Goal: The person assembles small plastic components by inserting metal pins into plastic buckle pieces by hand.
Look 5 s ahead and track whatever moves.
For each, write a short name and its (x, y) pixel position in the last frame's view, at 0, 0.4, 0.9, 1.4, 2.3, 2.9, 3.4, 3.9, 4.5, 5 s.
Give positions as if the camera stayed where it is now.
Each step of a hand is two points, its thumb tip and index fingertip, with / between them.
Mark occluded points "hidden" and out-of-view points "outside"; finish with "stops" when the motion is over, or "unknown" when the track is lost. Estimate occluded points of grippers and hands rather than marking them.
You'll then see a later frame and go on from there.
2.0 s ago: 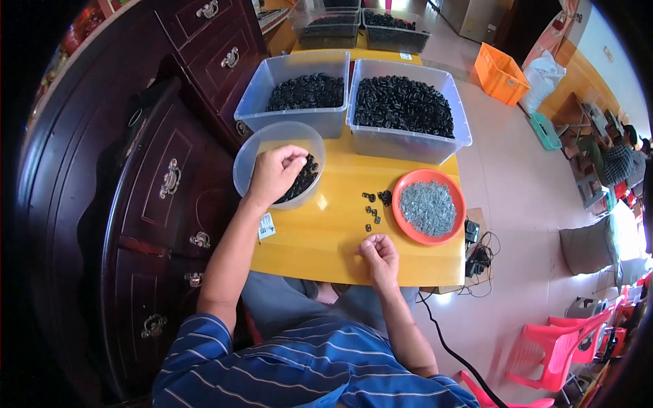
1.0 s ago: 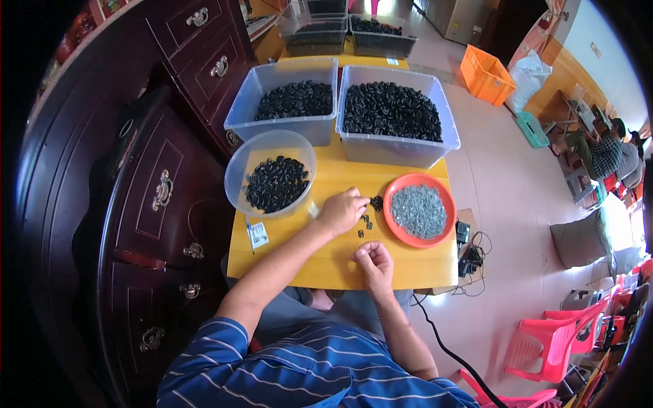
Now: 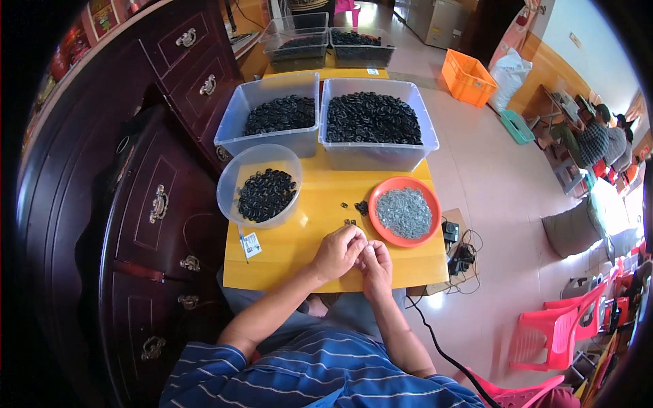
black plastic buckle piece: (371, 237) (378, 250) (385, 244) (386, 244) (387, 243) (381, 246) (354, 254) (352, 250) (350, 253) (359, 230)
small metal pin: hidden hidden hidden hidden hidden (384, 236) (353, 252) hidden hidden hidden
left hand: (363, 241)/(360, 240) (374, 241)/(375, 241) (382, 223)/(382, 221) (388, 226)/(384, 224) (395, 221)/(388, 217) (383, 237)/(379, 234) (350, 257)/(349, 253) (339, 248)/(337, 250) (340, 247)/(338, 248) (329, 249)/(328, 250)
right hand: (369, 245)/(366, 244) (386, 245)/(383, 246) (386, 247)/(384, 244) (385, 248)/(383, 243) (389, 246)/(385, 244) (386, 241)/(380, 245) (359, 252)/(354, 257) (359, 248)/(353, 251) (351, 256)/(350, 248) (361, 241)/(364, 238)

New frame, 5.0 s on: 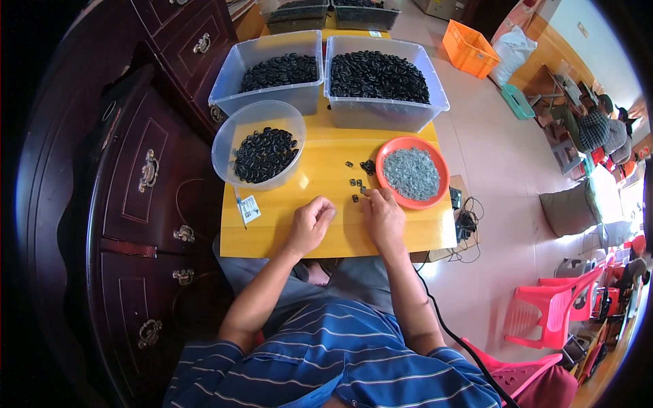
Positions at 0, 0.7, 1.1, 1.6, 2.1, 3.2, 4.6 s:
black plastic buckle piece: (364, 191) hidden hidden hidden (347, 220) (360, 220) (376, 205)
black square plastic buckle piece: (355, 199) (355, 199) (355, 199) (355, 199) (355, 199) (355, 199) (379, 227)
left hand: (333, 210)/(331, 212) (323, 210)/(322, 214) (326, 211)/(325, 214) (335, 216)/(333, 219) (339, 217)/(338, 218) (346, 215)/(346, 211) (370, 233)/(373, 222)
right hand: (366, 202)/(369, 199) (343, 201)/(349, 198) (348, 216)/(349, 213) (351, 219)/(349, 212) (351, 220)/(349, 215) (363, 219)/(367, 215) (384, 205)/(385, 202)

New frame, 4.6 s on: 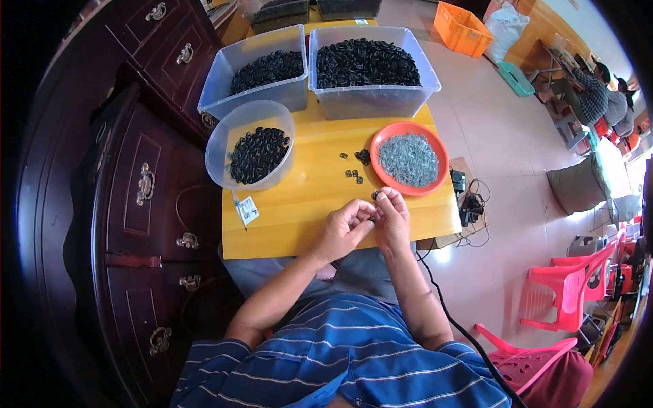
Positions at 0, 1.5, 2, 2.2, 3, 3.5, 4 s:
black plastic buckle piece: (374, 195) (370, 189) (351, 211) (347, 214) (346, 215) (344, 215) (346, 207)
black square plastic buckle piece: (371, 218) (365, 230) (330, 204) (335, 208) (343, 214) (343, 214) (345, 206)
left hand: (370, 224)/(372, 212) (366, 239)/(371, 228) (333, 213)/(334, 199) (335, 215)/(339, 201) (341, 221)/(347, 208) (341, 219)/(352, 207) (348, 218)/(347, 200)
right hand: (382, 194)/(383, 191) (376, 187)/(375, 185) (358, 208)/(358, 202) (352, 212)/(353, 206) (351, 212)/(353, 208) (349, 214)/(355, 212) (350, 207)/(360, 208)

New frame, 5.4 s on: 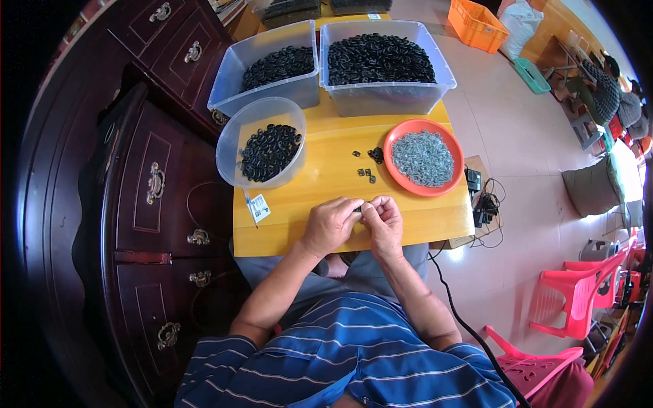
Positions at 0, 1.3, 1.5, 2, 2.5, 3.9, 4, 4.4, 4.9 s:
black plastic buckle piece: hidden hidden hidden hidden hidden (381, 192) (388, 196) (395, 200) (404, 206)
left hand: (360, 214)/(361, 202) (329, 144)/(331, 135) (361, 162)/(365, 152) (369, 167)/(368, 164) (360, 172)/(361, 172) (376, 182)/(372, 182) (387, 187)/(382, 190) (423, 183)/(429, 181) (411, 179)/(415, 183)
right hand: (365, 205)/(372, 206) (351, 213)/(355, 212) (358, 213)/(361, 210) (364, 208)/(367, 208) (368, 203)/(369, 201) (380, 199)/(385, 195) (384, 200)/(388, 196) (404, 212)/(406, 213) (402, 209)/(405, 202)

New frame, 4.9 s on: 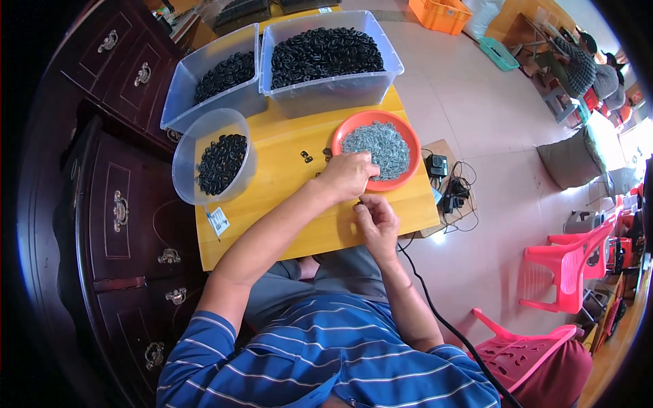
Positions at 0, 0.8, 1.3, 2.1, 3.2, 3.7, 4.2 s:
black plastic buckle piece: (360, 203) (360, 204) (361, 204) (366, 201) (370, 189) (368, 185) hidden
left hand: (366, 174)/(371, 177) (358, 186)/(361, 179) (362, 188)/(358, 183) (360, 162)/(359, 164) (365, 182)/(366, 184) (354, 183)/(352, 186) (338, 172)/(336, 187)
right hand: (359, 207)/(361, 199) (359, 208)/(362, 202) (361, 208)/(363, 202) (367, 204)/(367, 196) (375, 184)/(369, 190) (360, 186)/(361, 189) (363, 173)/(363, 176)

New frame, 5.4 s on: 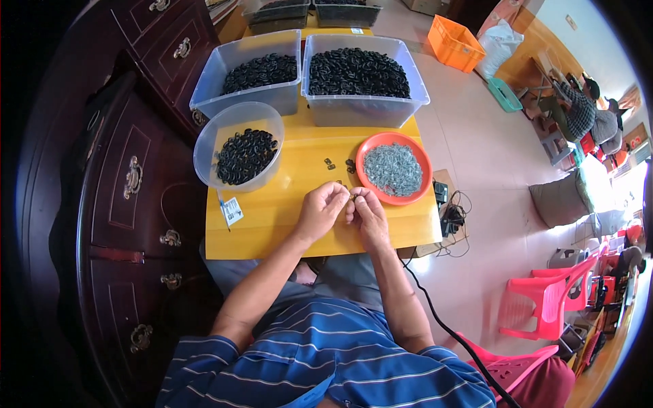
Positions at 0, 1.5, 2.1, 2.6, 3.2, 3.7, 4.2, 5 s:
black plastic buckle piece: (353, 197) (362, 199) (361, 197) (353, 194) (354, 190) (353, 199) (345, 210) (362, 196)
black square plastic buckle piece: (331, 209) (331, 209) (336, 208) (350, 225) (351, 222) (335, 207) (337, 207) (362, 229)
left hand: (345, 194)/(346, 198) (330, 200)/(328, 191) (333, 209)/(331, 205) (346, 227)/(351, 220) (348, 227)/(357, 218) (332, 209)/(334, 201) (333, 206)/(340, 199) (356, 229)/(361, 220)
right hand: (361, 195)/(353, 193) (367, 198)/(363, 197) (366, 196)/(364, 196) (360, 194)/(353, 191) (360, 192)/(350, 191) (359, 197)/(358, 196) (351, 209)/(350, 206) (367, 198)/(364, 195)

